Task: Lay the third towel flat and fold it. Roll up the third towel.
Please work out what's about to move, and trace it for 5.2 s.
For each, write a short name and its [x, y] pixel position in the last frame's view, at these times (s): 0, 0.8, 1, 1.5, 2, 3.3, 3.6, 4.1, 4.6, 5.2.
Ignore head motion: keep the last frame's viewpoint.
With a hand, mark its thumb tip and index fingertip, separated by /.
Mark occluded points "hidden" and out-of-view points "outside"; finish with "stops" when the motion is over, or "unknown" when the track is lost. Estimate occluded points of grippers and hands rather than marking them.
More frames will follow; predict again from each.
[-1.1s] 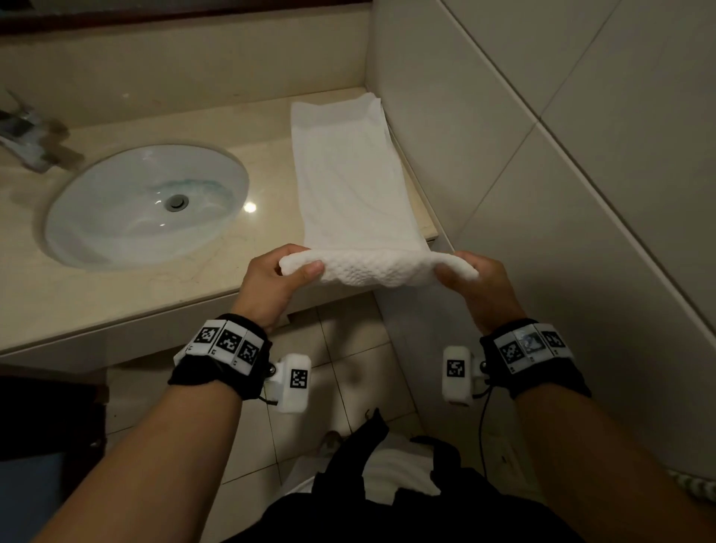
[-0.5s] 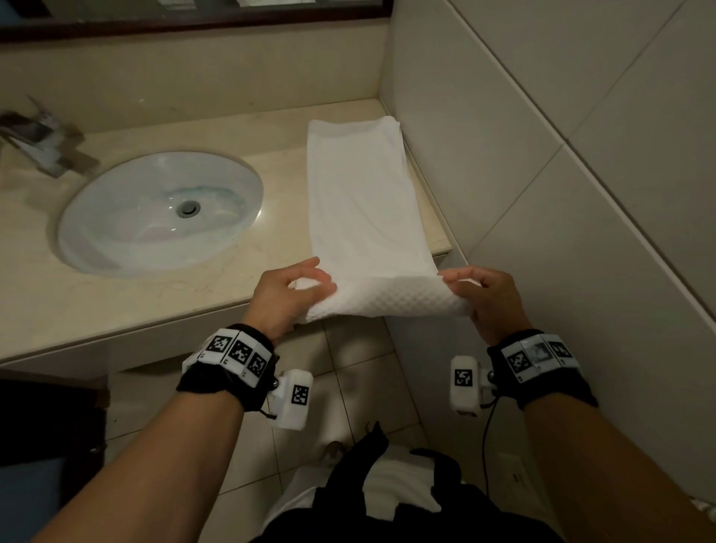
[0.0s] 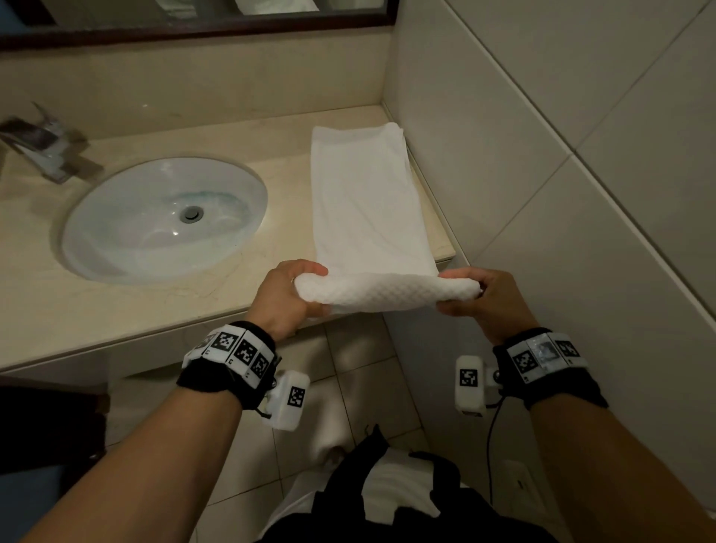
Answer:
white textured towel: [370, 227] [369, 227] [370, 224] [375, 209] [380, 199] [361, 176] [361, 175] [355, 171] [348, 165] [354, 176]
left hand: [329, 314]/[328, 278] [328, 273]/[323, 268] [323, 261]/[325, 242] [342, 289]/[335, 252] [349, 231]/[341, 233] [330, 214]/[327, 193] [325, 188]/[321, 172] [320, 190]/[311, 162] [308, 161]/[311, 170] [320, 174]/[318, 148]
right hand: [439, 310]/[440, 283] [451, 271]/[454, 269] [450, 266]/[451, 258] [440, 263]/[440, 254] [445, 239]/[445, 234] [415, 197]/[422, 208] [404, 228]/[414, 194] [406, 191]/[407, 192] [380, 205]/[392, 184] [399, 181]/[399, 190]

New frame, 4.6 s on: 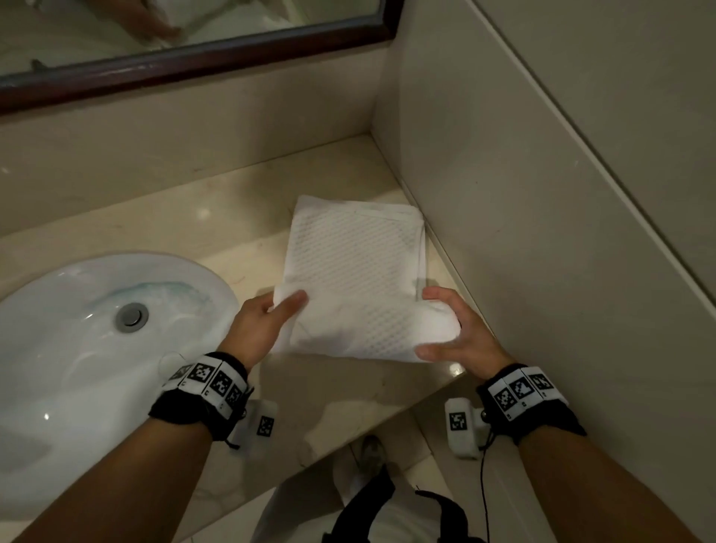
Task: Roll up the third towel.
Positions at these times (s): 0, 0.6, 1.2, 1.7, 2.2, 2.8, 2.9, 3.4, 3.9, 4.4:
white textured towel: [359, 287] [364, 286] [365, 271] [366, 261] [349, 274] [309, 272] [279, 278] outside outside outside
left hand: [301, 290]/[307, 298] [320, 302]/[308, 252] [304, 237]/[304, 259] [323, 241]/[300, 219] [324, 223]/[308, 248] [307, 240]/[292, 235] [274, 248]/[258, 238] outside outside outside
right hand: [417, 354]/[423, 302] [425, 287]/[422, 287] [414, 295]/[427, 264] [418, 248]/[421, 261] [378, 299]/[387, 271] [306, 251]/[305, 244] [272, 259]/[271, 251] outside outside outside

